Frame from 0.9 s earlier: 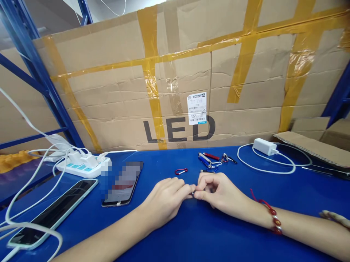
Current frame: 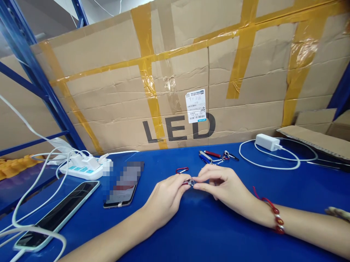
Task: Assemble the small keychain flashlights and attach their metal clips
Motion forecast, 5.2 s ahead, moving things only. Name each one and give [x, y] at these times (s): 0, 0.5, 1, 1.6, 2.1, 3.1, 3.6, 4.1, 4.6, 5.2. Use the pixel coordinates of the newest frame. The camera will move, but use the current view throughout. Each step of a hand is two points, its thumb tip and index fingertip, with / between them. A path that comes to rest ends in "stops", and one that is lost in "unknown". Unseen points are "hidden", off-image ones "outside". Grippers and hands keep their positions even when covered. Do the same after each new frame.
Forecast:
small red keychain flashlight with metal ring: [188, 182] [189, 187] [192, 193] [191, 191] [188, 187] [189, 186] [185, 176] [191, 183] [187, 188] [187, 188]
left hand: [187, 184]/[194, 184] [189, 188]/[196, 190] [190, 193]/[192, 201] [192, 193]/[201, 186] [188, 189]/[196, 189] [190, 189]/[197, 190] [192, 185]/[195, 181] [195, 188]/[197, 184] [188, 191]/[196, 186] [189, 191]/[197, 185]
right hand: [193, 186]/[193, 186] [195, 187]/[203, 193] [194, 193]/[207, 200] [193, 192]/[207, 194] [190, 187]/[202, 189] [191, 186]/[198, 186] [194, 180]/[198, 181] [196, 186]/[200, 186] stops

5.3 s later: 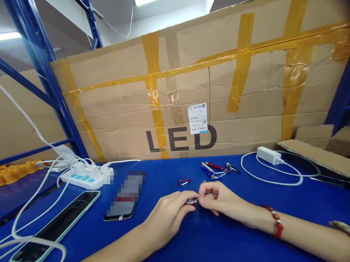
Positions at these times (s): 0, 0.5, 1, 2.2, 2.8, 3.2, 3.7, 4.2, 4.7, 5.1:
small red keychain flashlight with metal ring: [191, 201] [190, 198] [193, 202] [193, 206] [195, 208] [194, 207] [193, 208] [190, 197] [191, 204] [193, 205]
left hand: [192, 205]/[201, 200] [190, 199]/[197, 202] [194, 206]/[203, 202] [193, 206]/[198, 214] [194, 207]/[194, 218] [194, 206]/[194, 215] [197, 210]/[204, 209] [189, 200]/[195, 199] [190, 206]/[195, 207] [192, 209]/[196, 208]
right hand: [195, 199]/[203, 202] [196, 202]/[198, 203] [197, 203]/[200, 203] [201, 206]/[200, 213] [196, 214]/[205, 214] [196, 208]/[206, 213] [193, 205]/[215, 213] [194, 200]/[195, 198] [194, 207]/[200, 212] [196, 207]/[201, 210]

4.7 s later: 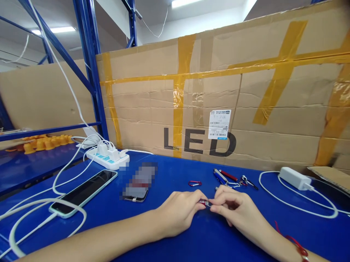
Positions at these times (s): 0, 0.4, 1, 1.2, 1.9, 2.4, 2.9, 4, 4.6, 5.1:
small red keychain flashlight with metal ring: [204, 202] [205, 204] [209, 208] [206, 201] [206, 204] [207, 201] [206, 197] [207, 198] [205, 196] [203, 195]
left hand: [203, 204]/[207, 207] [204, 207]/[208, 207] [206, 210]/[215, 211] [205, 204]/[213, 204] [204, 207]/[209, 212] [206, 203]/[209, 209] [206, 201]/[211, 204] [206, 201]/[218, 197] [204, 199]/[214, 198] [203, 197]/[214, 194]
right hand: [207, 205]/[211, 212] [209, 207]/[212, 211] [207, 208]/[220, 214] [207, 202]/[215, 206] [212, 205]/[212, 212] [213, 203]/[209, 201] [213, 197]/[210, 198] [210, 199]/[213, 206] [210, 198]/[215, 203] [209, 198]/[211, 201]

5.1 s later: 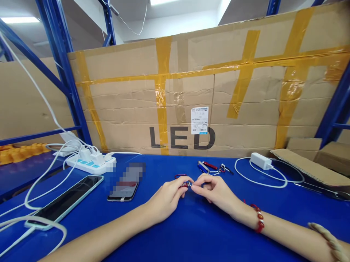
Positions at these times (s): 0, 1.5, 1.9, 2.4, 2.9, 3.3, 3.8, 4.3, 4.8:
small red keychain flashlight with metal ring: [186, 185] [187, 187] [187, 188] [186, 188] [188, 188] [189, 192] [190, 195] [188, 194] [191, 197]
left hand: [185, 186]/[195, 182] [187, 190]/[195, 185] [188, 190]/[194, 184] [188, 191]/[194, 183] [188, 190]/[194, 193] [189, 195]/[193, 196] [191, 199]/[197, 199] [190, 195]/[198, 194] [191, 199]/[201, 194]
right hand: [190, 186]/[193, 189] [191, 186]/[192, 185] [192, 187]/[191, 185] [192, 186]/[189, 183] [192, 190]/[191, 189] [193, 196]/[197, 195] [192, 201]/[199, 202] [190, 196]/[198, 200] [193, 201]/[202, 202]

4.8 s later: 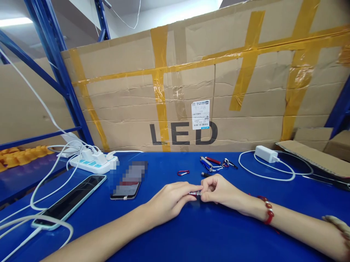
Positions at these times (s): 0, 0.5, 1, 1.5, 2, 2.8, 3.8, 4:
small red keychain flashlight with metal ring: [194, 194] [191, 184] [191, 188] [192, 193] [193, 194] [189, 189] stops
left hand: [194, 196]/[205, 190] [190, 185]/[198, 185] [191, 189]/[200, 193] [192, 194]/[193, 199] [192, 193]/[188, 200] [192, 191]/[194, 191] [192, 190]/[200, 190] [192, 190]/[199, 183]
right hand: [196, 198]/[206, 198] [196, 185]/[196, 182] [200, 187]/[198, 195] [196, 193]/[201, 200] [194, 195]/[201, 199] [193, 189]/[204, 195] [193, 190]/[202, 192] [194, 187]/[200, 189]

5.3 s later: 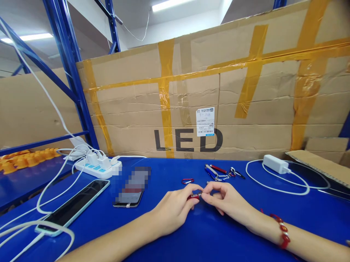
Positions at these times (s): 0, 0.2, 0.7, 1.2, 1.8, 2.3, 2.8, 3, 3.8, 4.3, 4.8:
right hand: [199, 193]/[203, 198] [199, 193]/[204, 199] [198, 193]/[204, 199] [200, 193]/[204, 199] [199, 195]/[204, 198] [200, 193]/[201, 196] [199, 198]/[203, 200] [199, 199]/[206, 204] [198, 199]/[206, 207] [198, 200]/[205, 207] [198, 200]/[203, 203]

